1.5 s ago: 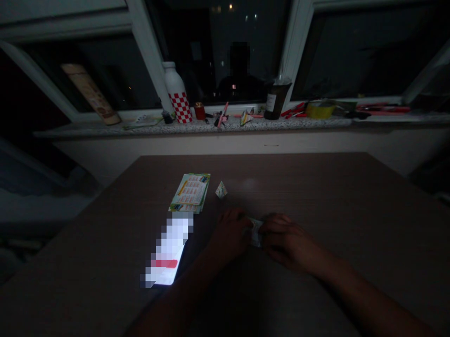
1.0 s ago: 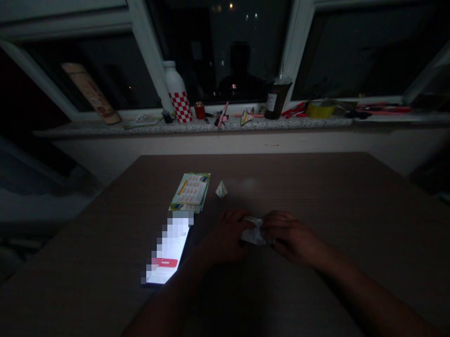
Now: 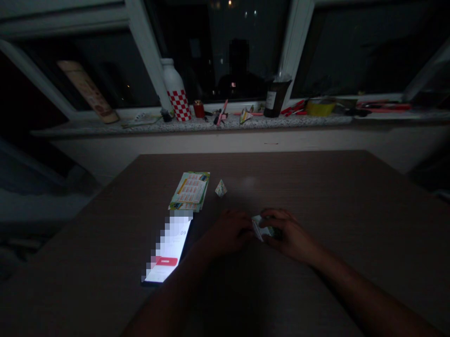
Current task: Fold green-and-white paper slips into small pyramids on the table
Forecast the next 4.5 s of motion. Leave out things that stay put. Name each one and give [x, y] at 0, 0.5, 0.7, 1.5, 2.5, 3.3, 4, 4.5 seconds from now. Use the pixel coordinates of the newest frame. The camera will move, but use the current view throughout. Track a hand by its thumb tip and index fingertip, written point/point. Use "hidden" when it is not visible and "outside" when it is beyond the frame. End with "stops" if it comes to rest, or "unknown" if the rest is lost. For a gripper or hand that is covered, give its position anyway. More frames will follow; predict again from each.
green-and-white paper slip: [261, 227] [261, 227] [262, 227] [262, 220] stops
left hand: [252, 235]/[256, 234] [254, 227]/[250, 224] [254, 227]/[250, 224] [254, 223]/[251, 224] [254, 222]/[251, 223] [252, 223]/[250, 224] [253, 223]/[250, 224] [255, 222]/[251, 223]
right hand: [267, 237]/[259, 228] [268, 237]/[259, 225] [268, 237]/[259, 225] [269, 228]/[259, 211] [270, 227]/[261, 216] [267, 228]/[265, 235] [267, 228]/[259, 224] [269, 228]/[265, 233]

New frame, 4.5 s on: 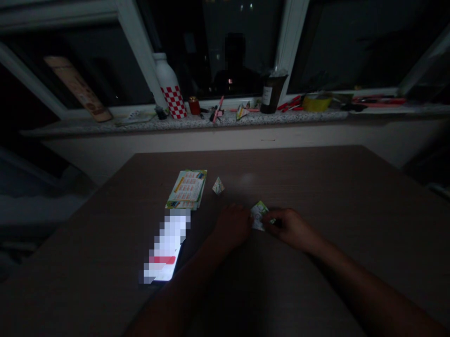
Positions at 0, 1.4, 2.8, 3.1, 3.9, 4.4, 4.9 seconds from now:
left hand: [252, 219]/[248, 220] [252, 218]/[247, 219] [248, 221]/[245, 223] [248, 220]/[246, 223] [260, 230]/[247, 223] [261, 230]/[255, 220] [254, 222]/[255, 224]
right hand: [266, 224]/[262, 229] [264, 228]/[249, 216] [264, 228]/[251, 216] [263, 228]/[253, 216] [266, 228]/[253, 216] [272, 219]/[260, 217] [270, 222]/[265, 218]

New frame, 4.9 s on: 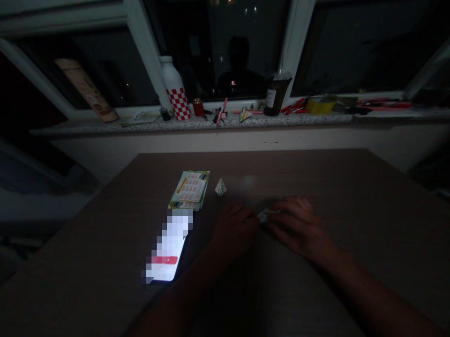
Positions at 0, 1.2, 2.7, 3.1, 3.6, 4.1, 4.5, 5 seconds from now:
green-and-white paper slip: [265, 215] hidden [264, 233] [261, 226] [268, 217] stops
left hand: [257, 225]/[258, 226] [266, 233]/[261, 233] [262, 222]/[261, 220] [265, 225]/[263, 222] [262, 226]/[264, 223] [261, 221]/[266, 228] stops
right hand: [273, 224]/[269, 221] [270, 236]/[268, 237] [277, 233]/[267, 227] [274, 233]/[268, 230] [274, 222]/[271, 224] [275, 219]/[273, 221] [275, 219]/[274, 224] [274, 221]/[279, 226]

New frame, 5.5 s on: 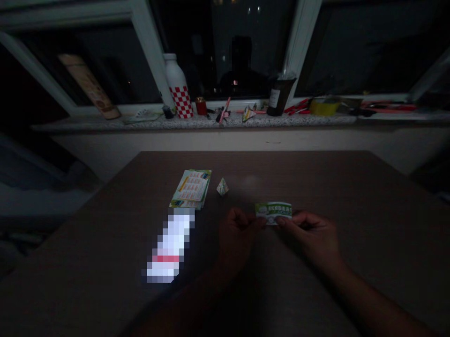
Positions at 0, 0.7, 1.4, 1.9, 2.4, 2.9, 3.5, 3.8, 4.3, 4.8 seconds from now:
green-and-white paper slip: [274, 213] [272, 212] [272, 217] [271, 221] [272, 218] [271, 218] [270, 219] [270, 219] [270, 222] [269, 210]
left hand: [264, 220]/[245, 226] [263, 218]/[245, 224] [266, 222]/[252, 203] [266, 226]/[261, 214] [264, 222]/[266, 218] [265, 220]/[267, 218] [264, 220]/[267, 219] [264, 220]/[268, 218] [265, 227]/[265, 232] [265, 221]/[267, 225]
right hand: [279, 221]/[285, 226] [277, 220]/[283, 220] [278, 224]/[285, 228] [280, 229]/[284, 232] [281, 220]/[278, 231] [280, 221]/[279, 229] [278, 219]/[278, 227] [278, 217]/[277, 229] [277, 216]/[279, 227] [267, 226]/[266, 226]

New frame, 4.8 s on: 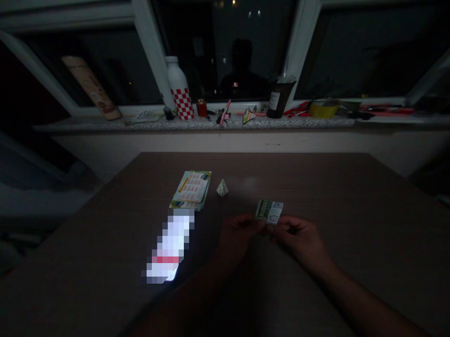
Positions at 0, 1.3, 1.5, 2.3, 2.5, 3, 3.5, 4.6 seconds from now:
green-and-white paper slip: [269, 212] [268, 214] [267, 214] [270, 217] [273, 220] [274, 221] [274, 222] [264, 239]
left hand: [265, 222]/[267, 226] [263, 220]/[265, 227] [264, 221]/[266, 228] [266, 223]/[267, 232] [267, 225]/[268, 233] [269, 227]/[270, 235] [269, 228]/[270, 236] [274, 233]/[268, 240]
right hand: [267, 227]/[266, 227] [276, 221]/[276, 223] [277, 220]/[275, 222] [281, 217]/[280, 217] [283, 216]/[283, 216] [285, 214]/[285, 216] [288, 215]/[286, 217] [274, 229]/[275, 234]

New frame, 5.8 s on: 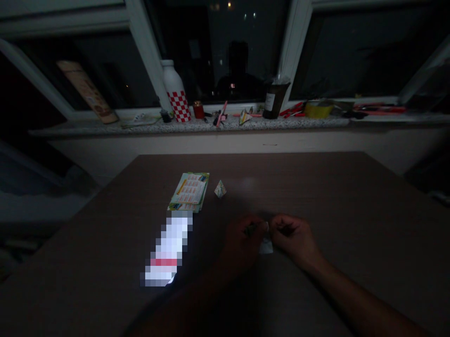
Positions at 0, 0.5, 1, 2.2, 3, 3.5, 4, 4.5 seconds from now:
green-and-white paper slip: [263, 239] [267, 249] [272, 250] [267, 234] [257, 218] [262, 230] [262, 231] [264, 235]
left hand: [266, 224]/[267, 232] [266, 231]/[267, 235] [267, 227]/[268, 234] [269, 254]/[268, 220] [261, 221]/[261, 220] [260, 229]/[252, 207] [252, 235]/[262, 214] [260, 250]/[266, 246]
right hand: [270, 230]/[273, 235] [271, 232]/[273, 236] [270, 230]/[274, 236] [275, 218]/[278, 230] [264, 228]/[264, 224] [270, 223]/[265, 224] [269, 227]/[264, 221] [271, 233]/[270, 238]

